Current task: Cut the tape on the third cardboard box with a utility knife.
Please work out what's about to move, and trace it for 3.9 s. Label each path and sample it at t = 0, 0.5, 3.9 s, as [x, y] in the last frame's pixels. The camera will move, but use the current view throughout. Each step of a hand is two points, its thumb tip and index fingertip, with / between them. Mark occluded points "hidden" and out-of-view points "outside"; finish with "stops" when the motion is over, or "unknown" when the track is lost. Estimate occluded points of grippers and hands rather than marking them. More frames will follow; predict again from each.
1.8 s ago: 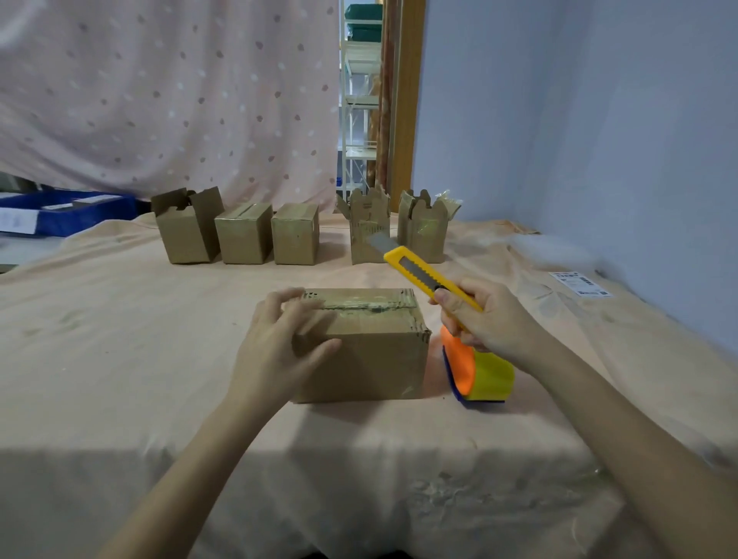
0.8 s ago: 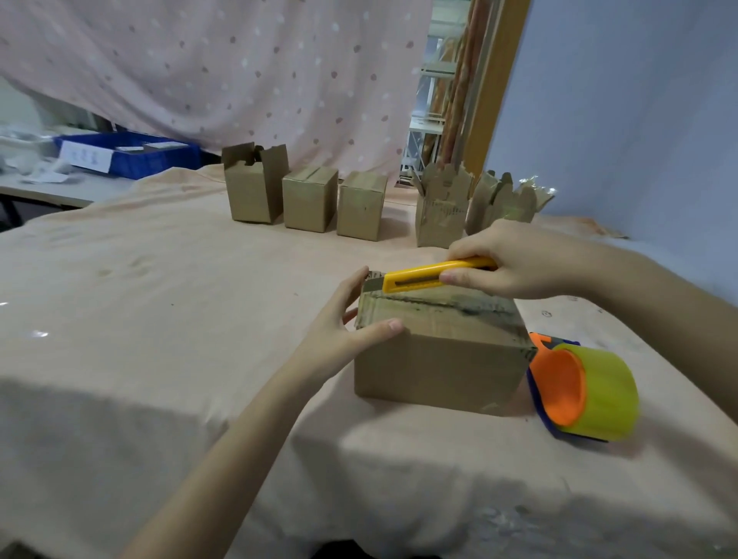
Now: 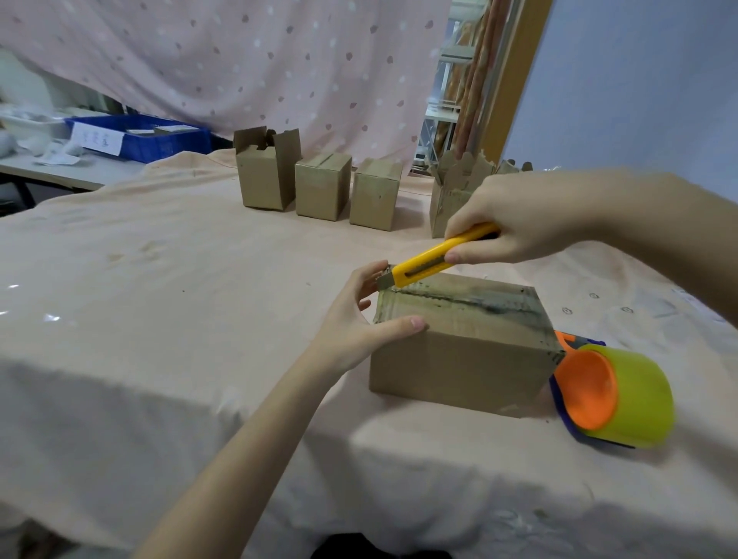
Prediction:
yellow utility knife: [441, 256] [470, 272] [679, 280]
left hand: [428, 322]/[392, 264] [425, 325]/[396, 262] [448, 304]/[422, 276]
right hand: [439, 254]/[455, 258] [474, 271]/[483, 278] [702, 284]/[724, 303]

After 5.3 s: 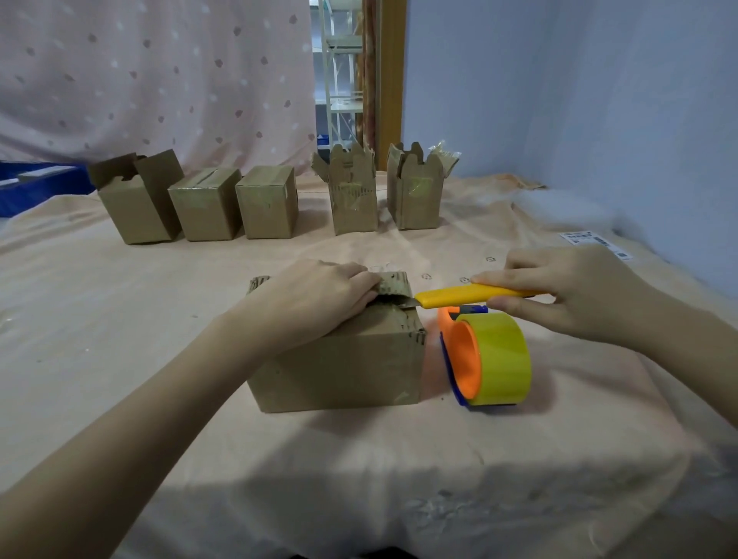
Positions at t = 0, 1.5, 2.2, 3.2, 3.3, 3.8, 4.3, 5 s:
yellow utility knife: [475, 294] [479, 284] [520, 261] [496, 297] [498, 297] [501, 299] stops
left hand: [383, 286]/[373, 284] [375, 283]/[367, 286] [375, 284]/[354, 278] [391, 305]/[376, 299] [402, 311]/[374, 298] [406, 313]/[375, 293] [405, 320]/[375, 297] [406, 314]/[377, 292]
right hand: [497, 290]/[469, 282] [493, 288]/[475, 269] [535, 252]/[537, 287] [495, 289]/[475, 275] [495, 290]/[475, 275] [495, 296]/[480, 278] [495, 295]/[474, 284] [502, 299]/[471, 291]

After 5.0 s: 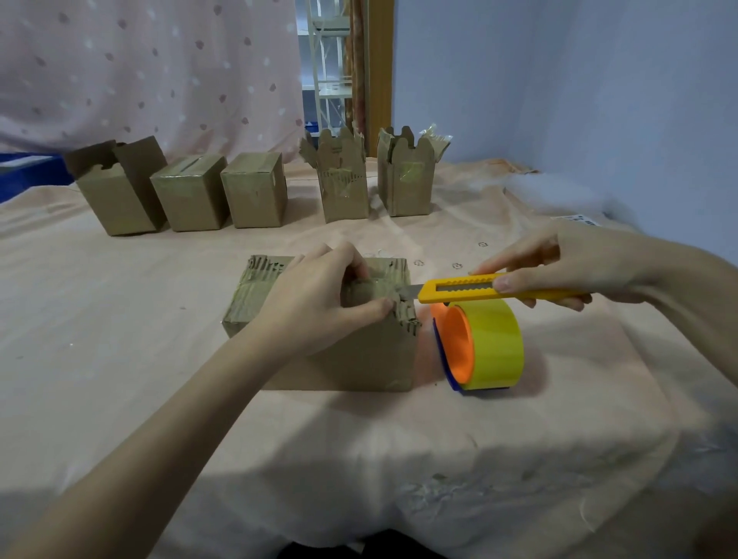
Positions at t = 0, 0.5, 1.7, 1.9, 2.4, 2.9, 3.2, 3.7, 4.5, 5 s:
yellow utility knife: [494, 287] [511, 282] [358, 235] [363, 237] [342, 196] [380, 223] [390, 274] [463, 298] [454, 302] [461, 291]
brown cardboard box: [324, 326] [324, 325] [316, 330] [302, 331] [306, 326] [280, 327] [283, 347] stops
left hand: [397, 299]/[368, 278] [402, 298]/[375, 273] [302, 279]/[276, 284] [302, 277]/[275, 277] [357, 281]/[304, 276] [286, 331]/[320, 239] [270, 361]/[324, 263] [353, 292]/[353, 268] [333, 305]/[356, 276] [350, 306]/[354, 270]
right hand: [494, 282]/[463, 275] [510, 274]/[483, 268] [359, 269]/[358, 273] [359, 270]/[356, 277] [338, 224]/[352, 229] [376, 256]/[380, 268] [392, 311]/[396, 315] [468, 288]/[486, 329] [462, 287]/[442, 284] [464, 280]/[438, 286]

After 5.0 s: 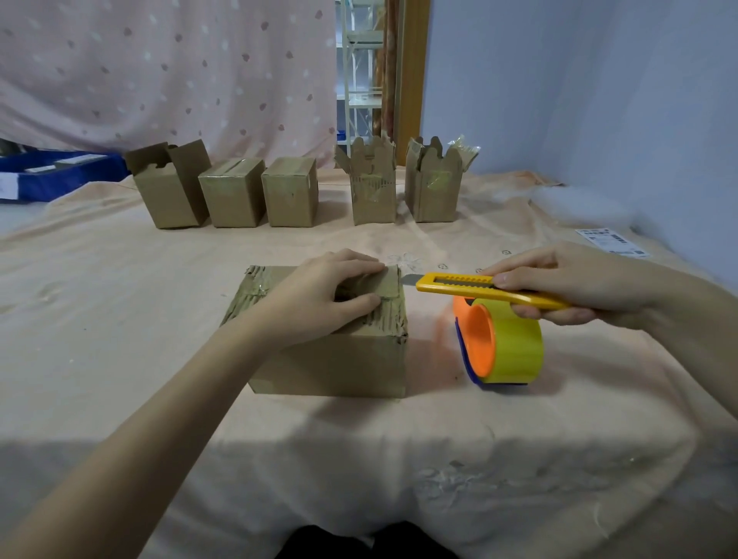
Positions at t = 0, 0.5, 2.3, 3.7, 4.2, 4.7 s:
yellow utility knife: [487, 288] [485, 286] [485, 297] hidden hidden [455, 290]
left hand: [383, 297]/[387, 265] [387, 294]/[388, 265] [364, 283]/[370, 272] [359, 278]/[369, 269] [361, 275]/[368, 267] [359, 268]/[367, 265]

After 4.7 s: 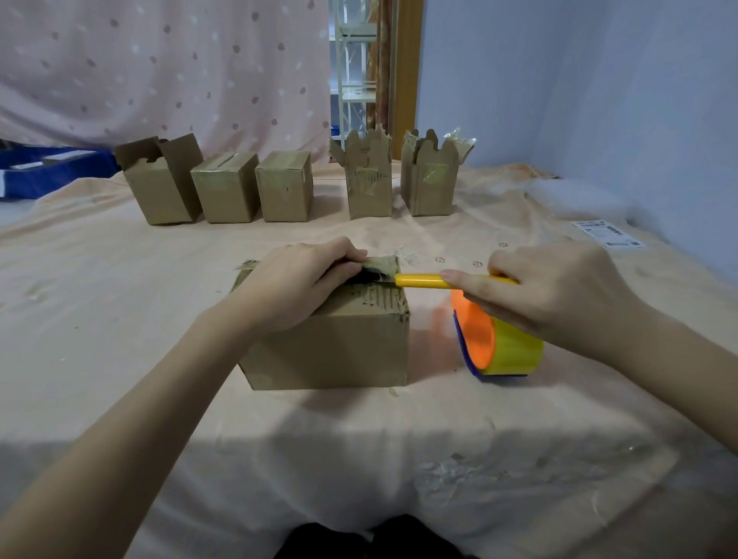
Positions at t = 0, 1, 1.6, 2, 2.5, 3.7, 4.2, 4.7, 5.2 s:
yellow utility knife: [454, 281] [482, 282] [489, 277] [493, 285] [484, 304] [545, 274] [603, 276] [579, 331] [579, 332]
brown cardboard box: [324, 325] [321, 324] [321, 322] [322, 321] [323, 321] [341, 316] [350, 314] [362, 311] [361, 313]
left hand: [356, 261]/[365, 258] [350, 260]/[342, 250] [406, 305]/[379, 270] [405, 305]/[383, 278] [402, 302]/[381, 271] [424, 281]/[394, 255] [433, 274]/[403, 251] [441, 272]/[412, 255] [419, 270]/[402, 235]
right hand: [473, 269]/[448, 267] [483, 289]/[466, 268] [484, 263]/[462, 260] [488, 267]/[469, 282] [484, 292]/[485, 303] [542, 274]/[502, 250] [573, 296]/[593, 278] [565, 337]/[581, 341] [563, 319]/[590, 326]

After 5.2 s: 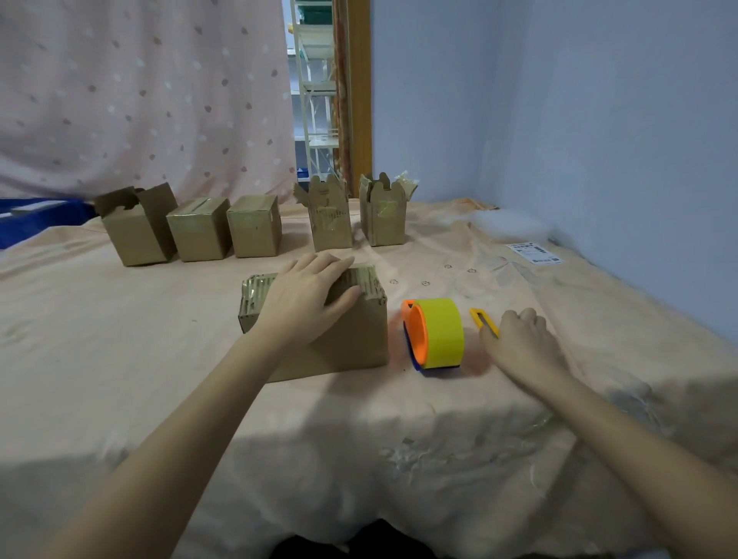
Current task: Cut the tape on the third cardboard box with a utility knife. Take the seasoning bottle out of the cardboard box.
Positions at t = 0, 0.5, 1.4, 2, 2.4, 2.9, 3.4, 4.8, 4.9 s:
yellow utility knife: [488, 325] [472, 332] stops
left hand: [359, 284]/[349, 259] [298, 302]/[270, 269] [239, 284]/[264, 280] [277, 341]/[264, 263] [299, 341]/[267, 265] [253, 320]/[258, 268] [229, 334]/[203, 297] [258, 352]/[248, 296] [259, 349]/[248, 296]
right hand: [486, 320]/[510, 325] [392, 273]/[386, 255] [364, 316]/[371, 289] [393, 329]/[361, 347] [375, 352]/[349, 360] [372, 337]/[369, 335] [398, 305]/[402, 308] [305, 339]/[301, 327] [289, 346]/[291, 336]

